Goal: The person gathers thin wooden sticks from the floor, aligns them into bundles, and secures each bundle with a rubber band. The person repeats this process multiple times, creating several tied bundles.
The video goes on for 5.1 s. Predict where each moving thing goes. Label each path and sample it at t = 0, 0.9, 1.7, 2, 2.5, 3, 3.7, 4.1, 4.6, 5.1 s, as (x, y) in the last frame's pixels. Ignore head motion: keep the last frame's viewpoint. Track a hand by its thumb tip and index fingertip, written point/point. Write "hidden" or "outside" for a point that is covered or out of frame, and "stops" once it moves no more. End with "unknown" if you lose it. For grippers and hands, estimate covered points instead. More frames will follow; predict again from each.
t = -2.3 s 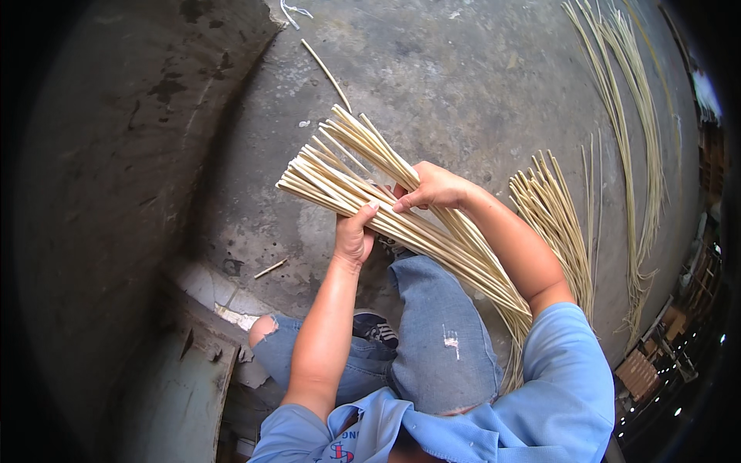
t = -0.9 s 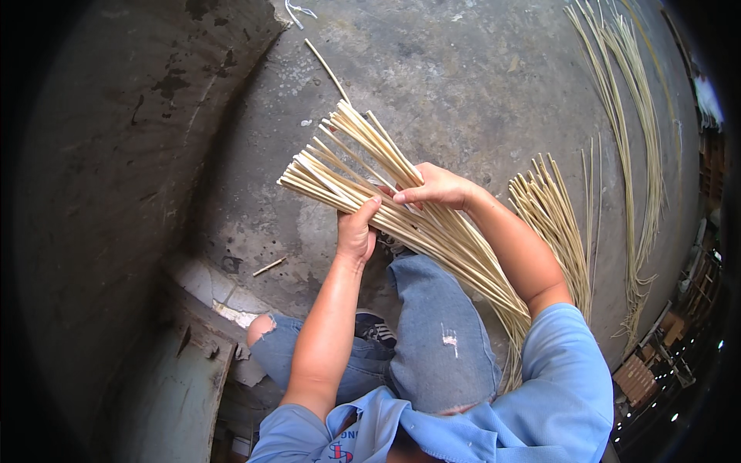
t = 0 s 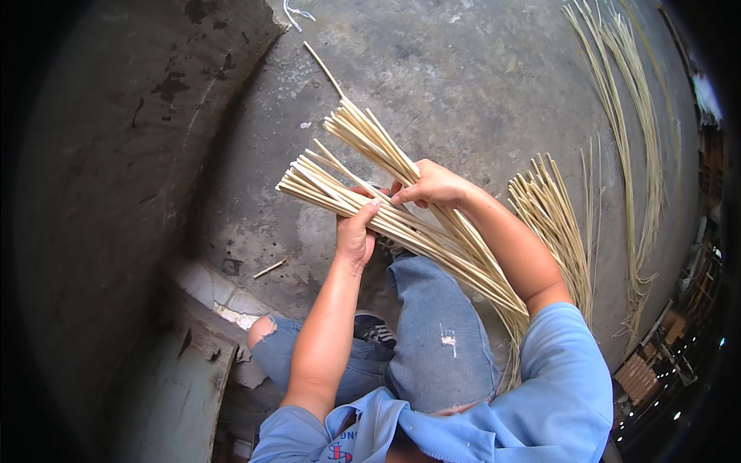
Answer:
bundle of thin wooden sticks: (420, 183) (419, 184) (418, 192) (420, 188) (438, 183) (459, 173) (469, 165) (458, 168) (432, 177) (427, 183)
right hand: (395, 203)/(397, 196) (398, 202)/(399, 197) (397, 217)/(387, 205) (400, 217)/(394, 204) (415, 201)/(414, 194) (436, 188)/(436, 181) (447, 170)/(447, 163) (432, 176)/(427, 169) (407, 192)/(400, 182) (402, 202)/(405, 196)

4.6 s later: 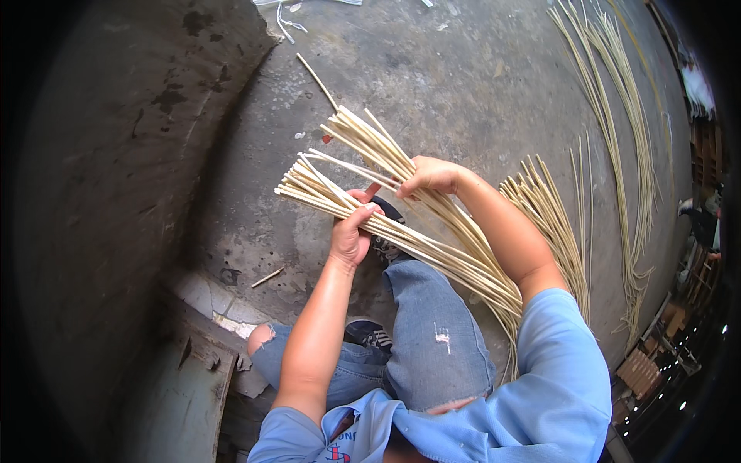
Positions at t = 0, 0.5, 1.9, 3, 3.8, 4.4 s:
right hand: (398, 198)/(391, 189) (393, 207)/(397, 201) (392, 186)/(411, 143) (385, 228)/(386, 221) (383, 231)/(384, 223) (385, 220)/(388, 217)

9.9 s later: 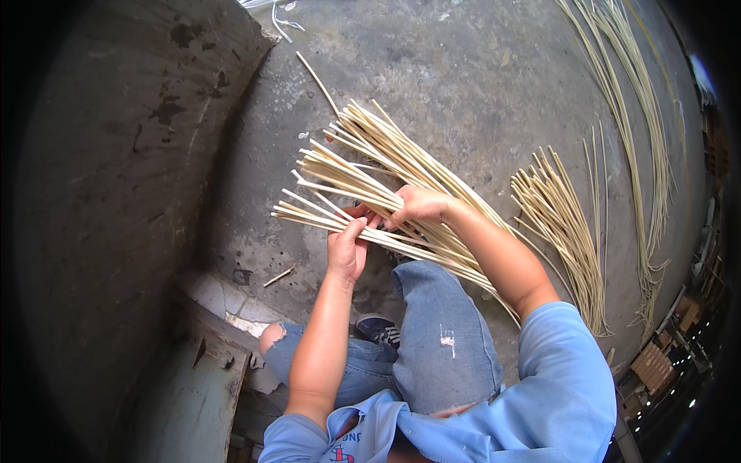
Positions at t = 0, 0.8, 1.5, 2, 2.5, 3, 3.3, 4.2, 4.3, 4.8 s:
bundle of thin wooden sticks: (391, 231) (392, 232) (394, 229) (392, 228) (394, 225) (400, 216) (402, 216) (438, 229) (436, 232) (442, 232)
left hand: (362, 219)/(358, 205) (363, 219)/(362, 214) (365, 210)/(363, 210) (364, 214)/(363, 217) (361, 215)/(359, 215) (359, 216)/(360, 213) (366, 210)/(363, 208) (351, 173)/(357, 178) (353, 170)/(355, 174) (346, 172)/(336, 179)
right hand: (386, 228)/(380, 221) (388, 227)/(384, 225) (385, 228)/(379, 216) (385, 227)/(384, 225) (392, 212)/(387, 209) (386, 217)/(381, 211) (387, 220)/(382, 214) (402, 191)/(408, 175) (458, 197)/(461, 189) (543, 243)/(534, 247)

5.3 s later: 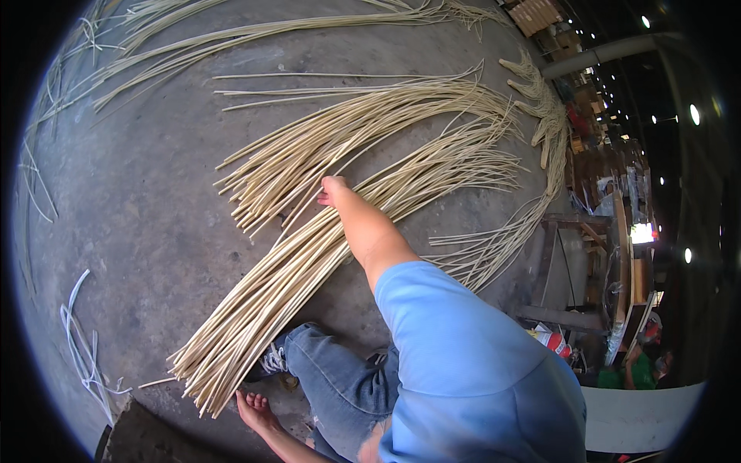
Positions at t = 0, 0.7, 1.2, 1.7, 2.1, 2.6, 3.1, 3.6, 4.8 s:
small bunch of long thin sticks: (352, 160) (346, 178) (339, 179) (348, 180) (353, 171) (306, 241) (359, 207) (338, 256) (115, 133)
left hand: (234, 389)/(240, 385) (237, 392)/(242, 387) (242, 394)/(246, 388) (242, 391)/(246, 386) (244, 391)/(247, 387) (249, 348)/(243, 334) (244, 358)/(262, 349) (236, 411)/(248, 404) outside
right hand: (325, 183)/(325, 185) (315, 178)/(313, 188) (324, 183)/(327, 189) (328, 186)/(317, 191) (333, 183)/(322, 186) (264, 268)/(257, 290) (325, 158)/(329, 161) (300, 144)/(306, 165) outside

